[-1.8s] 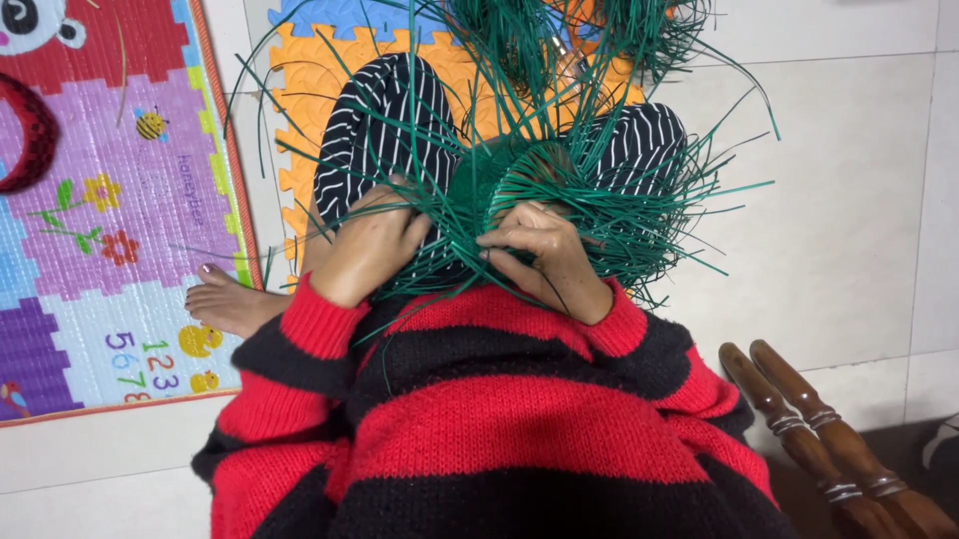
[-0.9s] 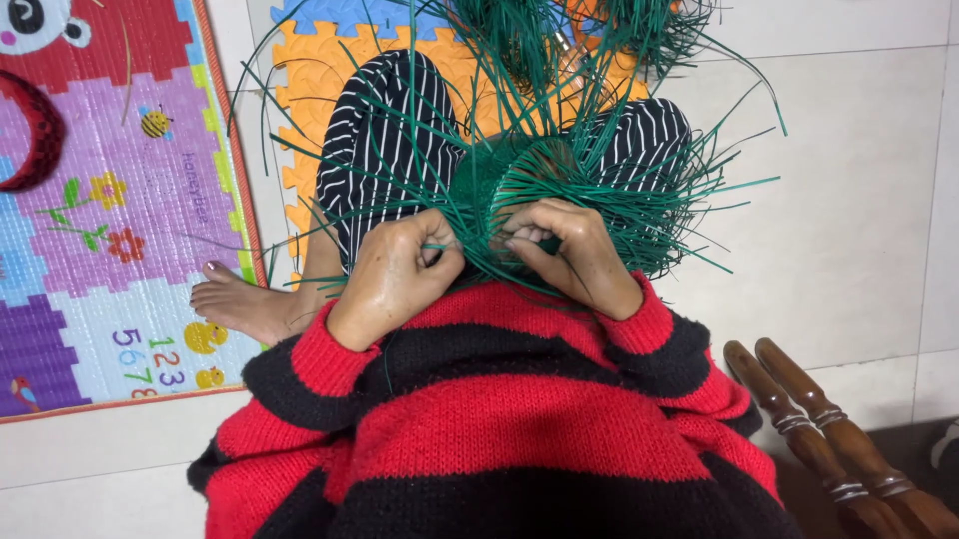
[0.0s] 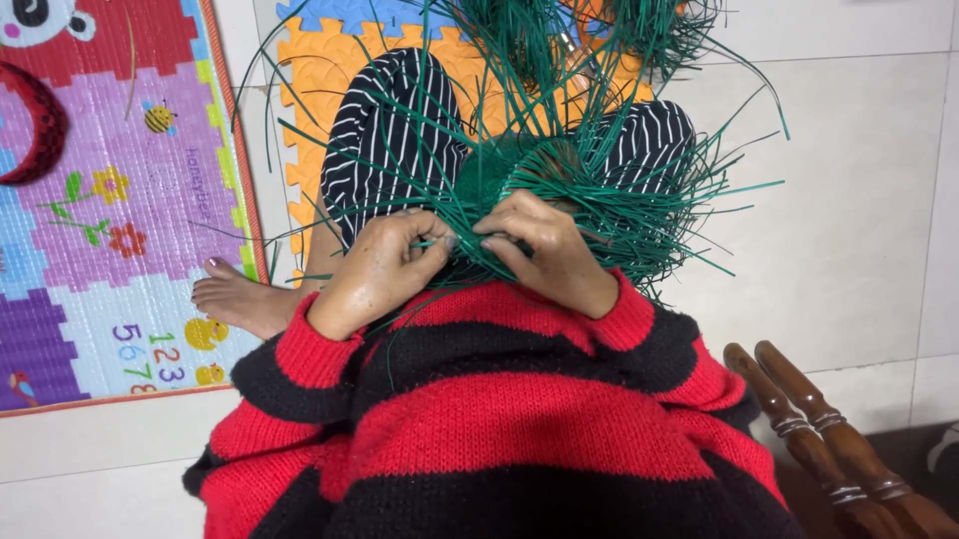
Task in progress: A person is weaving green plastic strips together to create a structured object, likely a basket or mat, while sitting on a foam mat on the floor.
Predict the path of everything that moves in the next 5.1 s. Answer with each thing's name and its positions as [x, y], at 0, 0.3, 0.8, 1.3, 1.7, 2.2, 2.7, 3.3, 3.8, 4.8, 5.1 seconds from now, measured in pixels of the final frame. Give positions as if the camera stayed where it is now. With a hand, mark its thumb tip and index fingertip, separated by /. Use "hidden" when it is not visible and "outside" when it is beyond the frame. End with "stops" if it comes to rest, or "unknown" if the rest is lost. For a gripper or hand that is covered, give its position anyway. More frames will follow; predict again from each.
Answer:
right hand: [484, 238]/[472, 228] [489, 240]/[475, 232] [477, 235]/[480, 235] [476, 232]/[486, 234] [474, 230]/[486, 234] [474, 231]/[482, 234] [473, 233]/[484, 236] [482, 221]/[488, 223] [502, 230]/[489, 228] [474, 268]/[474, 259] [482, 268]/[477, 264]

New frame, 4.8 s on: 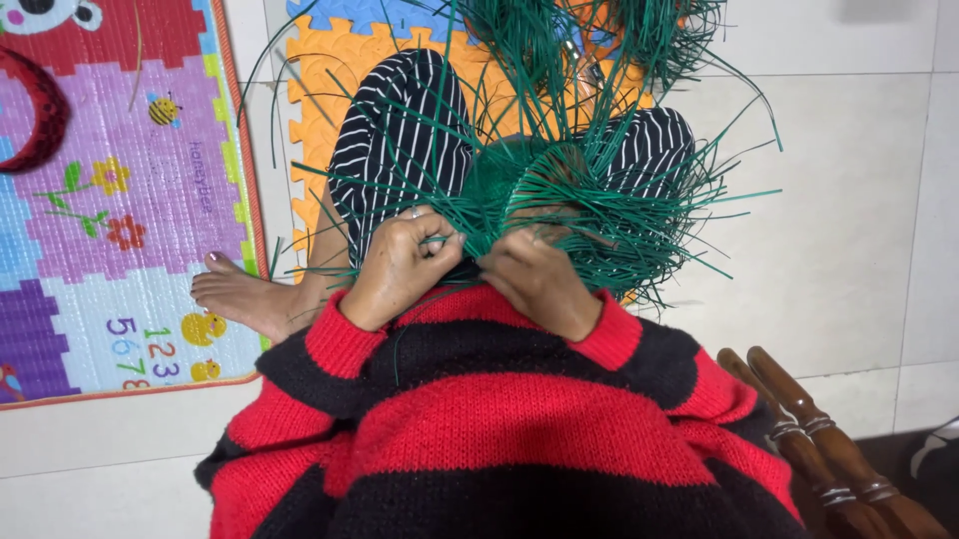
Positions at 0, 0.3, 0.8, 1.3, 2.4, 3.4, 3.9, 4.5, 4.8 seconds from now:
right hand: [480, 271]/[480, 262] [488, 272]/[483, 268] [491, 235]/[481, 229] [509, 238]/[494, 235] [484, 239]/[483, 231] [482, 283]/[468, 280] [484, 265]/[487, 264] stops

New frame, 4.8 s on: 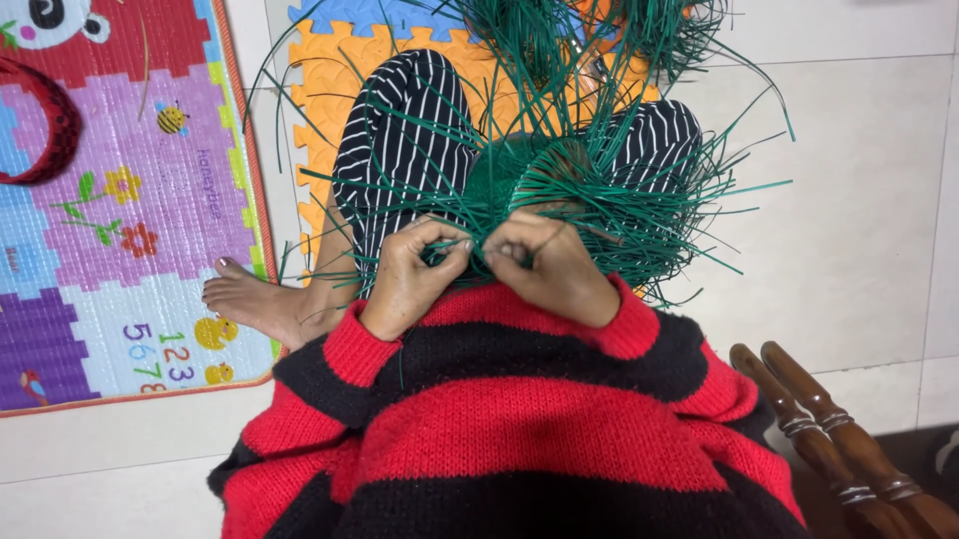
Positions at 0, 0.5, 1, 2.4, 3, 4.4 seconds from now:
right hand: [492, 260]/[493, 259] [505, 259]/[501, 262] [490, 234]/[481, 230] [499, 243]/[492, 241] [493, 242]/[489, 242] [479, 257]/[487, 253]

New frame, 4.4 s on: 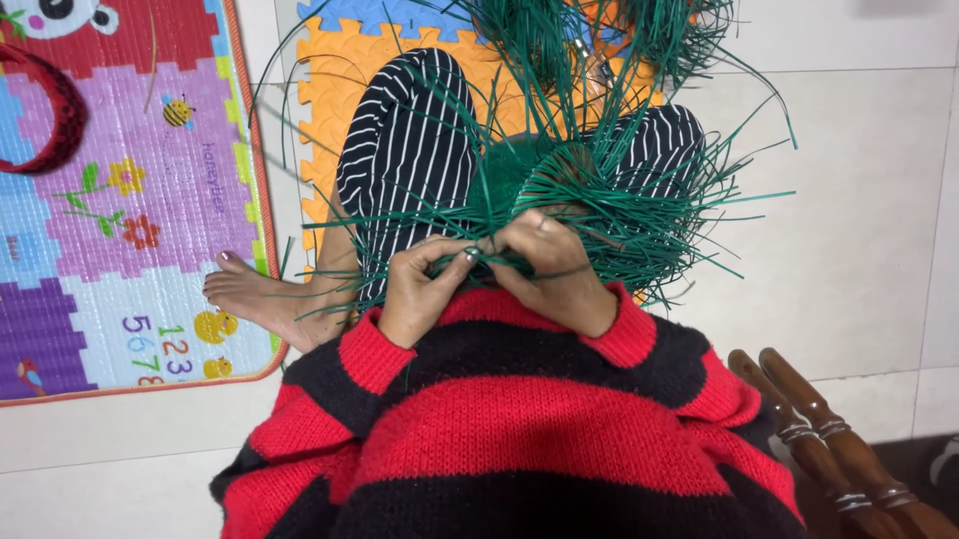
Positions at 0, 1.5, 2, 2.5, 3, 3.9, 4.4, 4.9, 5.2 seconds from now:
right hand: [486, 257]/[494, 254] [497, 257]/[515, 266] [491, 262]/[496, 260] [489, 239]/[503, 230] [456, 238]/[478, 245] [494, 297]/[496, 307] [506, 244]/[505, 246] [504, 241]/[516, 243] [503, 250]/[517, 250]

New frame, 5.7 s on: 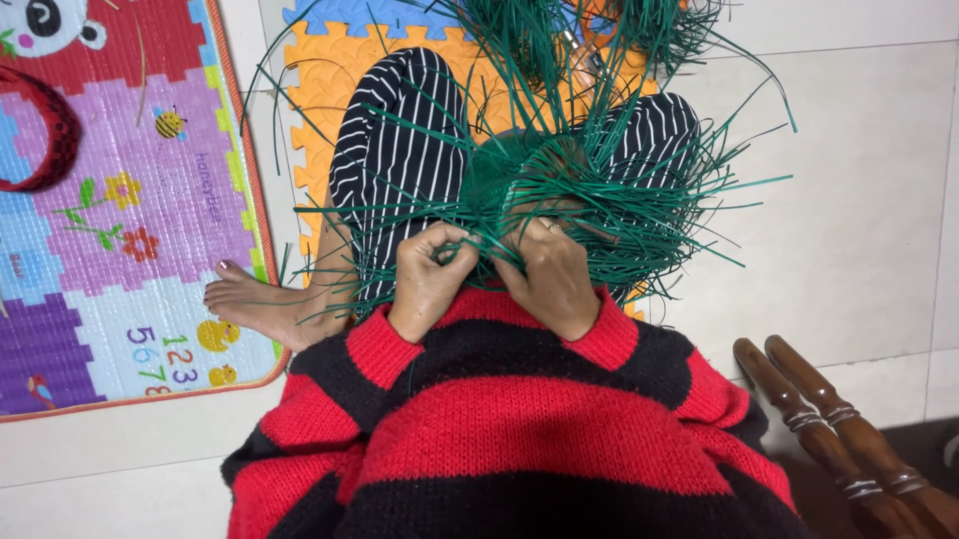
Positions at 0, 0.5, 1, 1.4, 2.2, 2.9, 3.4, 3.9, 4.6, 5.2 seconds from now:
right hand: [493, 256]/[513, 268] [489, 262]/[508, 272] [498, 268]/[514, 276] [490, 261]/[511, 261] [482, 225]/[494, 224] [470, 234]/[476, 228] [495, 241]/[495, 237] [459, 239]/[480, 241] [489, 274]/[501, 282] [496, 256]/[514, 253]

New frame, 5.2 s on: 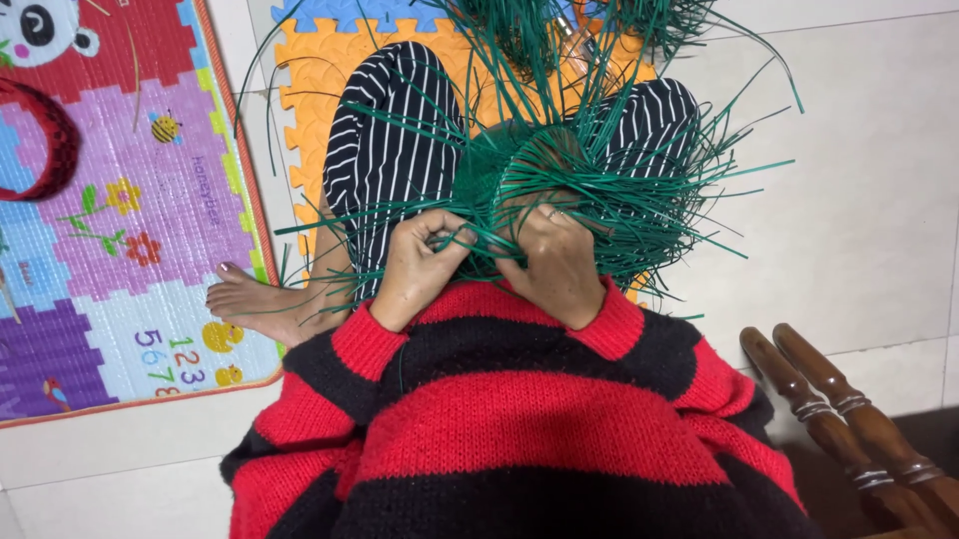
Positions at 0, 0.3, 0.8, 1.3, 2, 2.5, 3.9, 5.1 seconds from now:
left hand: [469, 236]/[473, 236] [471, 238]/[473, 238] [472, 240]/[472, 241] [473, 241]/[474, 236] [472, 237]/[470, 231] [470, 237]/[473, 239] [421, 254]/[437, 245] [463, 243]/[467, 241]
right hand: [489, 250]/[507, 247] [502, 248]/[507, 246] [481, 220]/[489, 220] [486, 221]/[504, 218] [490, 230]/[490, 228] [487, 240]/[495, 239] [495, 236]/[489, 231] [494, 238]/[489, 231]

